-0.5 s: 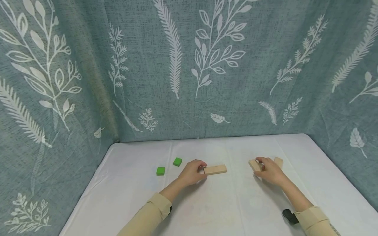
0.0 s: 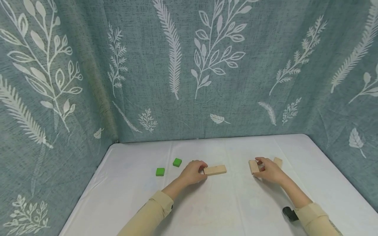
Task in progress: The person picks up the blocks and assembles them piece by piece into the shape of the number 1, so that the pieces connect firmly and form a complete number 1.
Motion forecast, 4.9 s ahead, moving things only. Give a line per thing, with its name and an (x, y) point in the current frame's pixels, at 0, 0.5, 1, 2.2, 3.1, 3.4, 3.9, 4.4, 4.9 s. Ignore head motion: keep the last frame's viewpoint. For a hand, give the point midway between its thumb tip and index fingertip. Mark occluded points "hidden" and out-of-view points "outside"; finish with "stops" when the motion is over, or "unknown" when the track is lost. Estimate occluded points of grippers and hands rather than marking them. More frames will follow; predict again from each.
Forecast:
long wooden block: (215, 170) (215, 170) (213, 172) (217, 184) (221, 201) (223, 206) (225, 212) (225, 214) (225, 215)
left hand: (199, 170) (199, 170) (198, 172) (201, 184) (204, 200) (206, 204) (207, 210) (206, 213) (206, 215)

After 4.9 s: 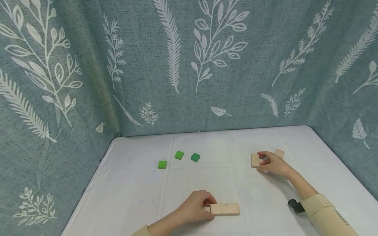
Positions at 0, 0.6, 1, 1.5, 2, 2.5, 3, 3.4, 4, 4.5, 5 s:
short wooden block: (255, 161) (255, 161) (255, 161) (254, 162) (250, 164) (243, 168) (236, 173) (232, 179) (225, 187) (222, 191) (223, 193)
right hand: (247, 159) (247, 160) (247, 160) (246, 161) (242, 163) (235, 167) (229, 172) (225, 177) (219, 184) (216, 188) (216, 189)

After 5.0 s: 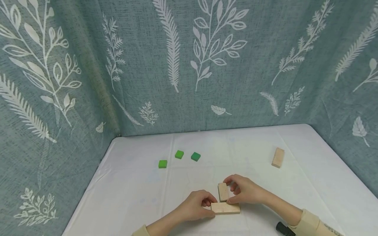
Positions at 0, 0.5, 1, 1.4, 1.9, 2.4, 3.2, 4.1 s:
right hand: (217, 189) (217, 189) (217, 188) (217, 188) (219, 188) (223, 182) (233, 173) (247, 159)

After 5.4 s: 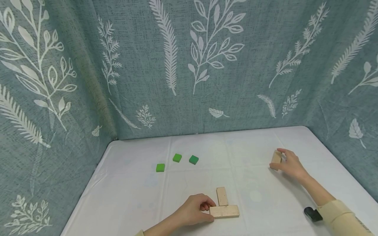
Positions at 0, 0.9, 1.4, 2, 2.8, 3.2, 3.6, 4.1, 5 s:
long wooden block: (276, 160) (276, 160) (275, 160) (270, 160) (258, 161) (253, 162) (246, 164) (237, 167) (226, 172)
right hand: (264, 155) (266, 158) (266, 158) (261, 157) (248, 158) (242, 159) (236, 161) (228, 163) (217, 168)

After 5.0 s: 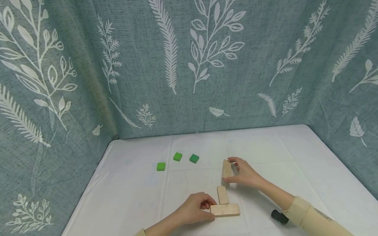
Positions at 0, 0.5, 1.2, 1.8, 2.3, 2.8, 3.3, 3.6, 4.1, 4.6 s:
long wooden block: (227, 171) (223, 174) (221, 175) stops
right hand: (218, 167) (213, 170) (211, 171) (210, 172) (210, 172) (210, 172) (210, 171) (210, 169) (206, 163) (199, 159)

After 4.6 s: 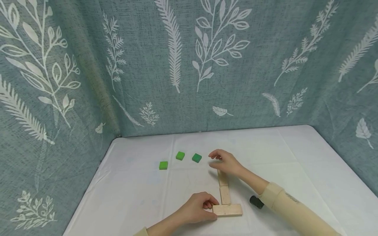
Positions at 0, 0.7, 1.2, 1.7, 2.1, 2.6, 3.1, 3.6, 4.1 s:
dark green square block: (197, 158) (197, 158) (197, 158) (197, 157) (197, 157) (197, 157) (198, 158) (201, 158) (204, 158)
right hand: (202, 159) (195, 156) (192, 156) (190, 156) (189, 156) (189, 157) (191, 157) (193, 156) (196, 156)

